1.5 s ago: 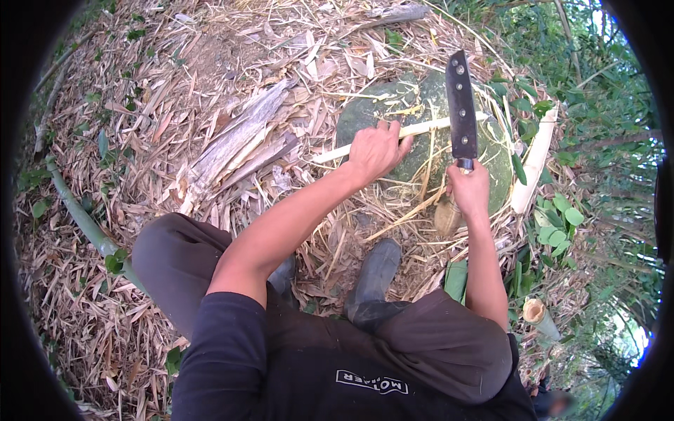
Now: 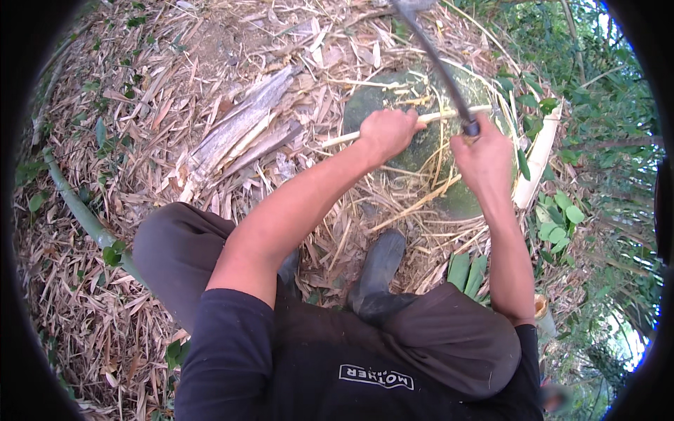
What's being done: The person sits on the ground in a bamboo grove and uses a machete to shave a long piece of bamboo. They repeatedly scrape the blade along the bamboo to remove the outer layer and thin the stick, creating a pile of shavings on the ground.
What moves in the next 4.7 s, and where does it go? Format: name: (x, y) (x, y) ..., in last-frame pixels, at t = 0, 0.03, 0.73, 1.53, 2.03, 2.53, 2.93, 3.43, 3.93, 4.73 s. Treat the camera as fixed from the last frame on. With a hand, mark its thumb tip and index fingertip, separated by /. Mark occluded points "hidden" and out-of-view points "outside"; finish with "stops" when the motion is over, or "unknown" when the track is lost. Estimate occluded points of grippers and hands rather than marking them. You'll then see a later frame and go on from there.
machete with dark perforated blade: (451, 89) (458, 86) (476, 108) (453, 109) (490, 153) (441, 223) (519, 242) (519, 242) (519, 242) (408, 230)
pale shaved bamboo stick: (402, 124) (397, 124) (405, 127) (406, 122) (395, 96) (390, 128) (399, 168) (348, 189) (377, 157) (379, 161)
short bamboo offcut: hidden hidden hidden hidden hidden hidden hidden (424, 194) (546, 152) hidden
left hand: (423, 125)/(403, 123) (422, 125)/(402, 123) (429, 127)/(408, 123) (425, 125)/(405, 124) (390, 105)/(370, 120) (375, 140)/(348, 142) (395, 175)/(373, 164) (384, 188)/(358, 187) (392, 156)/(373, 175) (397, 132)/(409, 143)
right hand: (460, 134)/(469, 128) (462, 129)/(472, 121) (466, 141)/(470, 138) (456, 146)/(462, 144) (462, 192)/(471, 188) (439, 238)/(463, 228) (430, 188)/(439, 173) (404, 187)/(411, 194) (522, 160)/(528, 161) (424, 255)/(438, 239)

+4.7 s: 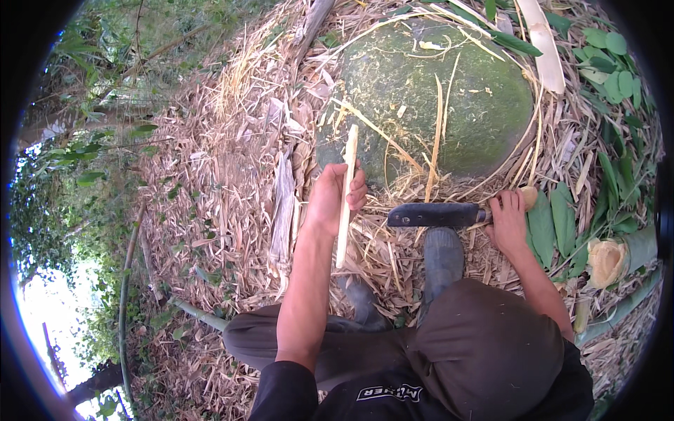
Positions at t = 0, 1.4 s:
machete with dark perforated blade: (457, 215) (365, 168)
left hand: (343, 162)/(362, 159) (346, 192)/(367, 187)
right hand: (492, 227)/(494, 203) (415, 191)/(422, 171)

